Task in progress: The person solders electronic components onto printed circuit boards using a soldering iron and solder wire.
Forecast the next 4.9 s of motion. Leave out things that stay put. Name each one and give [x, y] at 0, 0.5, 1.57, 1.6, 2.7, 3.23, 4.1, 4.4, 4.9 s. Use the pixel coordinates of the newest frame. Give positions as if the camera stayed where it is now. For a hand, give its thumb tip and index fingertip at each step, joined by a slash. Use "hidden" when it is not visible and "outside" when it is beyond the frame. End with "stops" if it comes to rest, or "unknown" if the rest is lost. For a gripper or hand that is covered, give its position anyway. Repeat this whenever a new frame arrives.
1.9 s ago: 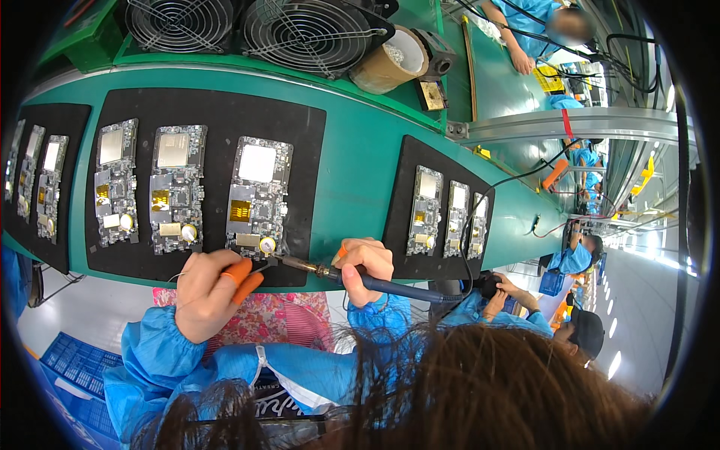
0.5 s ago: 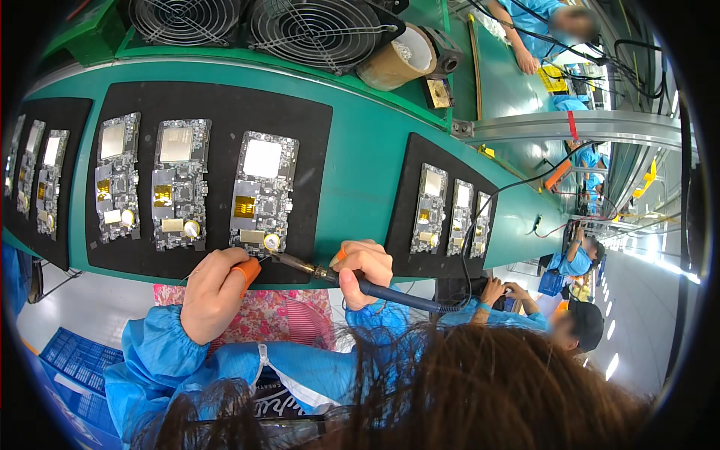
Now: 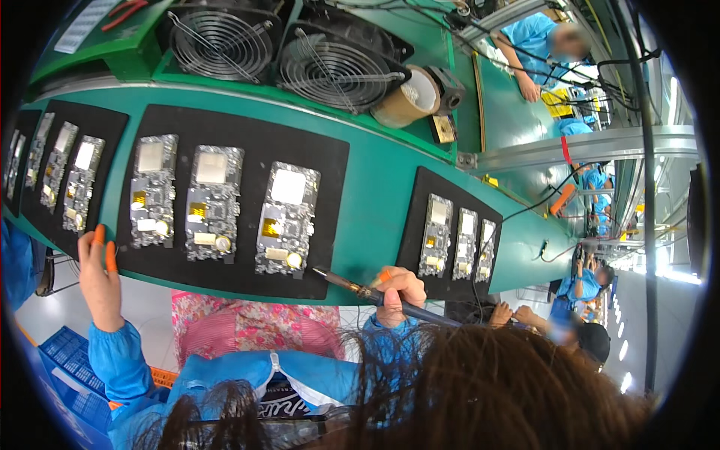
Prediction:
soldering iron with blue handle: [382, 299] [405, 325] [483, 360] [485, 364] hidden hidden [416, 311] [344, 303] [232, 262]
thin solder wire: hidden hidden hidden hidden hidden hidden hidden [189, 291] [124, 244]
black foam mat with three circuit boards: [231, 202] [235, 201] [350, 221] [362, 222] hidden hidden [485, 238] stops
black foam mat with three circuit boards: [65, 171] [65, 171] [65, 171] [65, 171] [65, 171] [70, 151] [248, 196] [238, 198] [238, 198]
left hand: [102, 248]/[97, 232] [119, 262]/[112, 222] [227, 213]/[245, 174] [247, 217]/[261, 180] [160, 194]/[169, 161] [86, 239]/[95, 248] [324, 306]/[339, 321] [187, 309]/[204, 315] [121, 253]/[118, 236]
right hand: [387, 294]/[381, 289] [415, 316]/[407, 312] [501, 363]/[487, 356] [504, 367]/[492, 360] [487, 303]/[469, 304] [430, 274]/[421, 275] [441, 303]/[427, 301] [355, 282]/[351, 289] [211, 235]/[220, 242]

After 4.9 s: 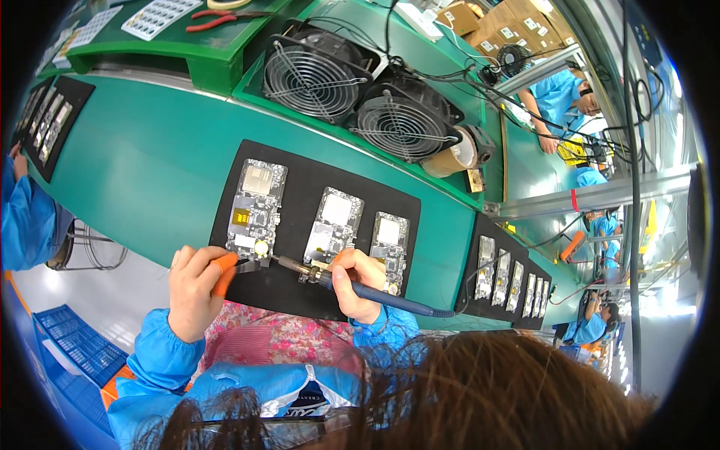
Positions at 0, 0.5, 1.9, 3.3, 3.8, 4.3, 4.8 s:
soldering iron with blue handle: [349, 287] [341, 287] [333, 290] [326, 289] [327, 290] [336, 291] [333, 293]
thin solder wire: [231, 265] [238, 275] [244, 266] [245, 262] [234, 268] [224, 271] [213, 276]
left hand: [223, 273]/[228, 258] [232, 279]/[230, 272] [247, 273]/[243, 265] [243, 271]/[240, 261] [231, 274]/[227, 266] [227, 280]/[218, 269] [216, 278]/[208, 272]
right hand: [333, 266]/[337, 272] [323, 271]/[329, 275] [313, 272]/[322, 278] [308, 274]/[315, 279] [308, 273]/[314, 277] [317, 274]/[324, 279] [316, 277]/[325, 281]

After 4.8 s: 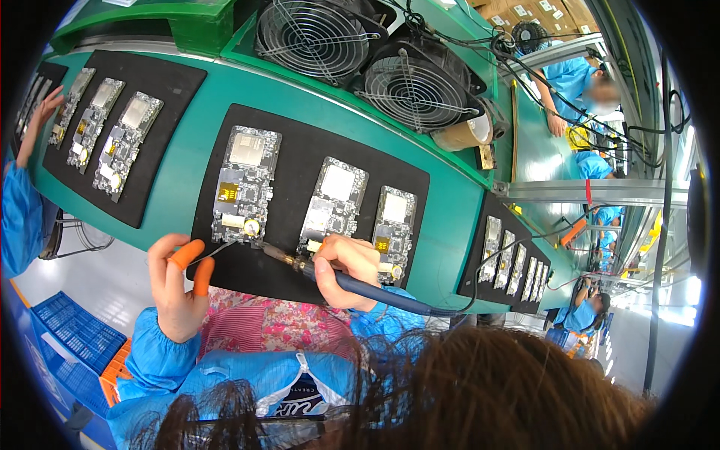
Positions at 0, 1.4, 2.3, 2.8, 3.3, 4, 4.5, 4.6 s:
soldering iron with blue handle: [335, 278] [407, 299] [406, 296] [415, 297] [407, 301] [402, 298] stops
thin solder wire: [202, 259] [297, 281] [299, 271] [294, 268] [296, 274] [302, 270] [308, 267] [310, 269]
left hand: [206, 261]/[197, 255] [292, 283]/[294, 277] [301, 287]/[306, 285] [298, 282]/[306, 281] [290, 278]/[294, 270] [296, 278]/[301, 268] [305, 280]/[314, 269] [302, 280]/[310, 270]
right hand: [317, 259]/[327, 264] [395, 283]/[398, 287] [397, 282]/[397, 285] [406, 282]/[407, 285] [395, 286]/[398, 288] [388, 282]/[392, 287] stops

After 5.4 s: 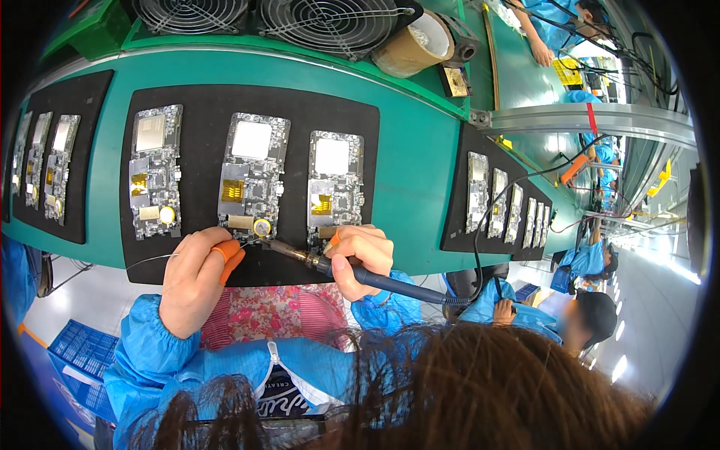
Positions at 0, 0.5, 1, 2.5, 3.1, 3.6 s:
soldering iron with blue handle: [351, 273] [356, 276] [428, 241] [427, 268] [426, 268] [432, 269]
thin solder wire: [234, 249] [236, 250] [273, 256] [314, 260] [309, 259] [307, 259]
left hand: [232, 257]/[227, 246] [227, 262]/[228, 247] [265, 267]/[263, 240] [315, 268]/[317, 258] [322, 267]/[326, 262] [319, 267]/[324, 264]
right hand: [332, 254]/[338, 259] [338, 262]/[343, 258] [420, 230]/[421, 221] [418, 254]/[415, 256] [419, 256]/[413, 255] [426, 258]/[418, 255]

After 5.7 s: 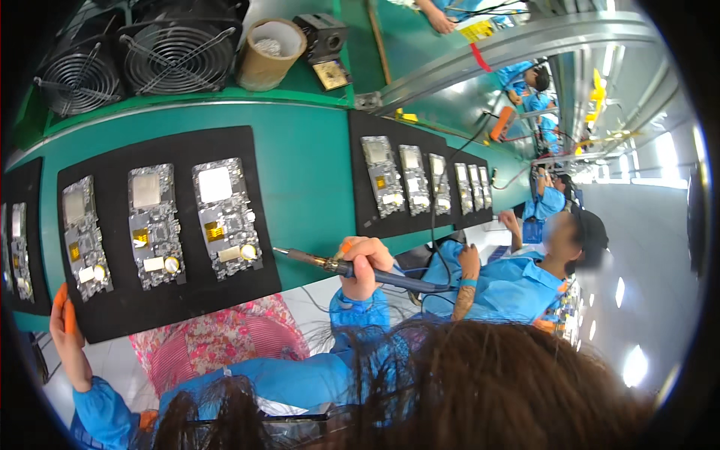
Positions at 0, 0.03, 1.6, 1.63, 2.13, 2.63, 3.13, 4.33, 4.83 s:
soldering iron with blue handle: [360, 271] [360, 272] [496, 277] [498, 276] [490, 271] [365, 217] [273, 219] [271, 221] [195, 257]
thin solder wire: hidden hidden hidden hidden [366, 186] hidden hidden [264, 279] [80, 285]
black foam mat with three circuit boards: [160, 228] [159, 228] [327, 168] [342, 169] [413, 171] [475, 180] stops
black foam mat with three circuit boards: [18, 242] [18, 242] [18, 242] [18, 242] [18, 242] [18, 242] hidden [177, 203] [165, 203]
left hand: [70, 307]/[63, 286] [68, 306]/[62, 285] [202, 226]/[197, 189] [221, 221]/[215, 183] [372, 196]/[363, 177] [87, 279]/[77, 275] [70, 326]/[52, 315] [271, 280]/[291, 286] [81, 296]/[76, 289]
right hand: [362, 258]/[352, 257] [360, 259]/[351, 257] [510, 269]/[497, 263] [515, 272]/[501, 266] [516, 275]/[501, 268] [390, 206]/[374, 208] [257, 203]/[256, 186] [245, 224]/[259, 198] [165, 248]/[176, 241]

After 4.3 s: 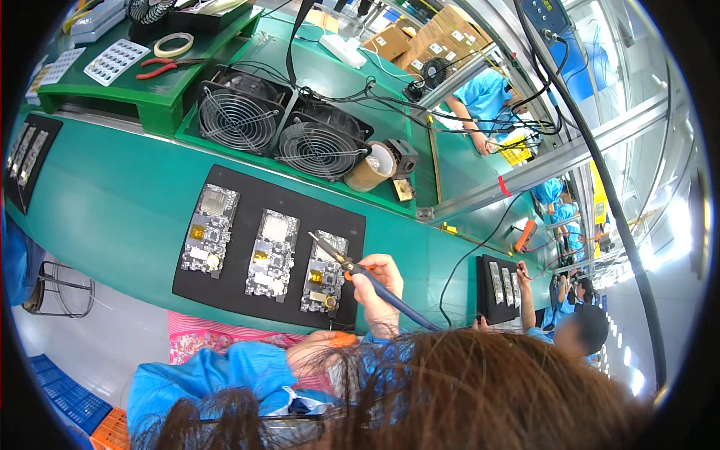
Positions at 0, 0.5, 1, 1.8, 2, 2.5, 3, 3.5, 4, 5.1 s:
soldering iron with blue handle: [369, 279] [312, 287] [287, 294] [277, 295] [277, 296] [277, 295] [275, 296] [291, 294] [283, 290] [271, 301]
thin solder wire: [331, 328] [186, 271] [191, 282] [196, 282] [198, 281] [192, 282] [193, 285] [193, 284] [186, 277] [191, 280]
left hand: [336, 330]/[351, 338] [178, 279]/[182, 271] [194, 286]/[186, 277] [196, 286]/[191, 280] [202, 285]/[198, 279] [206, 289]/[206, 274] [206, 290]/[208, 273] [206, 290]/[207, 272] [181, 282]/[179, 272] [196, 285]/[191, 277]
right hand: [352, 276]/[363, 263] [290, 275]/[297, 273] [268, 282]/[275, 283] [261, 285]/[269, 286] [261, 284]/[269, 285] [259, 285]/[267, 285] [260, 284]/[267, 285] [274, 287]/[280, 280] [265, 291]/[274, 276] [252, 295]/[261, 291]

